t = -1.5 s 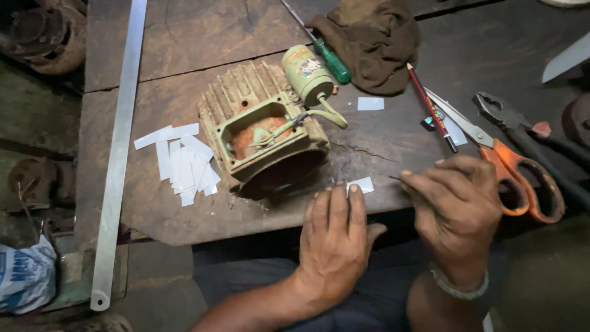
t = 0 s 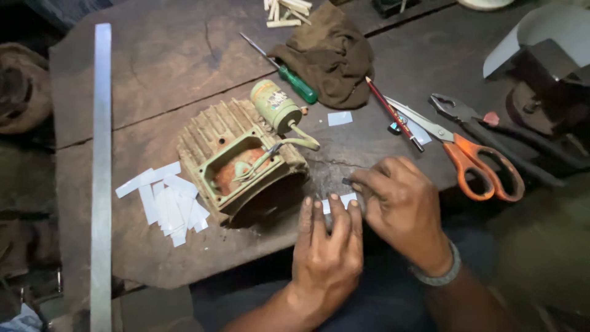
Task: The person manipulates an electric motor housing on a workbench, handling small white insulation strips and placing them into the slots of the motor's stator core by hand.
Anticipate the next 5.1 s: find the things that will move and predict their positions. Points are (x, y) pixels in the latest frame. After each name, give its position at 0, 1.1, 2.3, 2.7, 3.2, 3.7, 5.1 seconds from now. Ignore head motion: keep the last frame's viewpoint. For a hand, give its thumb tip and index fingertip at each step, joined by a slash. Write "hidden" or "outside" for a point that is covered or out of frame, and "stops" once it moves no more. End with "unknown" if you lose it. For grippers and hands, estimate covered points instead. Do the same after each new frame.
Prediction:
white insulation strip: (338, 202) (340, 197) outside outside outside hidden hidden
small blue saw blade: (348, 182) (361, 189) (373, 190) (373, 190) (373, 190) (373, 190) hidden
left hand: (351, 233)/(349, 199) (351, 221)/(347, 194) outside outside outside outside/(315, 325) (268, 272)/(268, 256)
right hand: (367, 191)/(356, 177) (378, 191)/(367, 180) outside outside outside (334, 331)/(334, 325) (318, 191)/(335, 204)

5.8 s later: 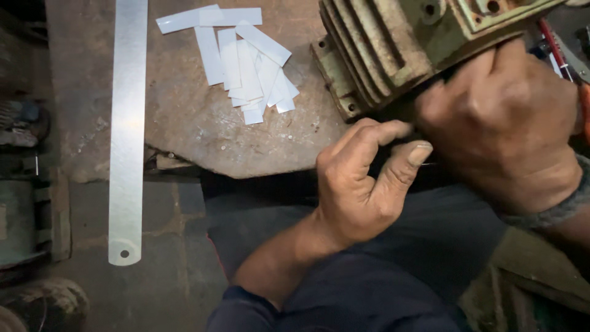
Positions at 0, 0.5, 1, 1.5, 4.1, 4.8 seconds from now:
green finned motor housing: (424, 46) (424, 46) (424, 46) (424, 46) (395, 97) (377, 83)
left hand: (427, 146)/(408, 135) (428, 146)/(413, 136) (436, 151)/(417, 139) (436, 152)/(419, 140) (442, 150)/(430, 136) (472, 99)/(486, 100)
right hand: (467, 75)/(492, 106) (472, 79)/(492, 91) (476, 82)/(484, 79) (471, 81)/(468, 82) (497, 81)/(494, 87) (484, 79)/(475, 99)

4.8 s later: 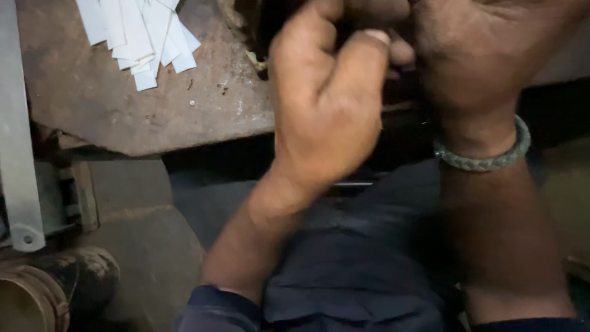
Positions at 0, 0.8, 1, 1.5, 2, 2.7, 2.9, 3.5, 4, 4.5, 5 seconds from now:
green finned motor housing: (263, 28) (306, 24) (310, 24) (290, 13) (292, 5) outside outside outside outside outside outside
left hand: (378, 24)/(401, 21) (131, 56)/(157, 54) (80, 41)/(111, 39) (9, 3)/(42, 3) outside outside outside unknown
right hand: outside/(433, 21) outside/(436, 1) unknown

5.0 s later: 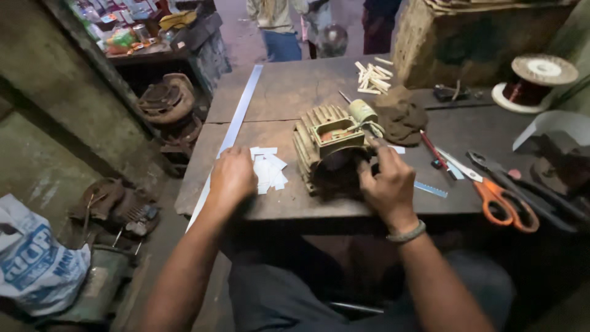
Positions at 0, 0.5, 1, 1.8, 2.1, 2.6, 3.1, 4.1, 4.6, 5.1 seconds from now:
white insulation strip: hidden hidden hidden hidden hidden hidden hidden (242, 155) (351, 244) (352, 268)
long white insulation strip: hidden hidden hidden (238, 189) hidden hidden hidden (263, 176) stops
left hand: (246, 169)/(245, 161) (253, 180)/(240, 167) (241, 181)/(236, 168) (257, 207)/(239, 190) (255, 194)/(247, 190) (252, 189)/(249, 189) (248, 188)/(247, 180) (240, 162)/(238, 160) (348, 247)/(344, 245) (349, 263)/(347, 258)
right hand: (365, 160)/(371, 141) (357, 165)/(364, 145) (358, 166)/(363, 144) (357, 165)/(361, 143) (359, 164)/(363, 144) (358, 163)/(363, 143) (360, 163)/(364, 142) (379, 210)/(387, 200) (354, 255)/(357, 241) (364, 262)/(361, 249)

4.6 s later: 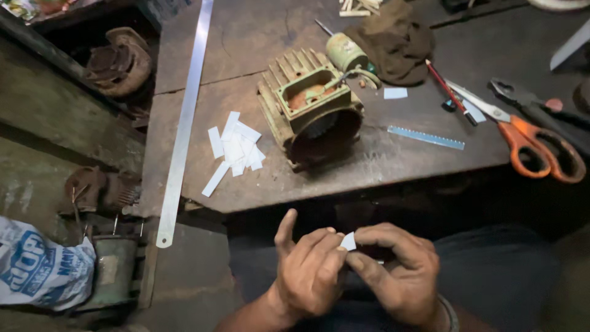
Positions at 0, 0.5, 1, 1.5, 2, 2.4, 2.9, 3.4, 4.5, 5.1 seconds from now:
white insulation strip: (348, 242) (352, 266) (350, 264) (348, 273) (348, 289) (353, 303) (353, 297) (353, 302) (353, 301) (348, 312)
left hand: (345, 246)/(339, 250) (349, 260)/(345, 254) (345, 263)/(343, 264) (341, 278)/(338, 273) (341, 293)/(339, 290) (346, 303)/(341, 300) (347, 299)/(343, 297) (348, 304)/(341, 305) (348, 303)/(345, 303) (345, 311)/(341, 312)
right hand: (354, 254)/(356, 236) (366, 258)/(362, 243) (359, 266)/(356, 250) (357, 280)/(357, 266) (356, 296)/(356, 282) (359, 303)/(362, 292) (361, 299)/(363, 289) (352, 302)/(362, 297) (356, 299)/(363, 294) (346, 313)/(351, 307)

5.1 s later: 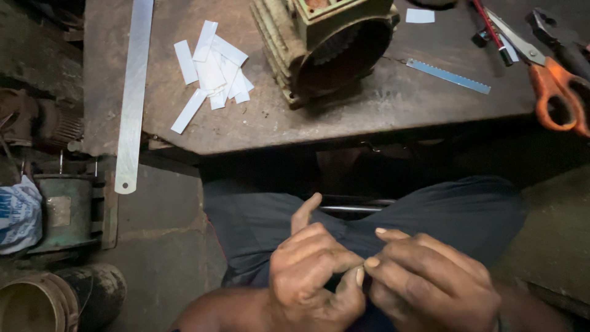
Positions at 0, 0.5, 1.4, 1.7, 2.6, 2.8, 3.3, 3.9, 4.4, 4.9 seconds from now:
white insulation strip: (365, 267) (362, 270) (359, 271) (367, 270) (365, 274) (373, 263) (360, 231) (382, 235) (378, 247) (387, 257)
left hand: (359, 265)/(355, 268) (359, 267)/(356, 270) (361, 260)/(347, 270) (371, 265)/(355, 272) (368, 251)/(366, 259) (371, 249)/(365, 255) (354, 227)/(347, 227) (370, 247)/(368, 234) (375, 260)/(372, 253) (380, 271)/(377, 263)
right hand: (362, 268)/(371, 264) (360, 274)/(368, 270) (363, 280)/(367, 267) (364, 268)/(369, 266) (385, 259)/(381, 259) (386, 252)/(382, 258) (369, 238)/(364, 222) (395, 237)/(394, 210) (388, 256)/(388, 239) (387, 270)/(397, 251)

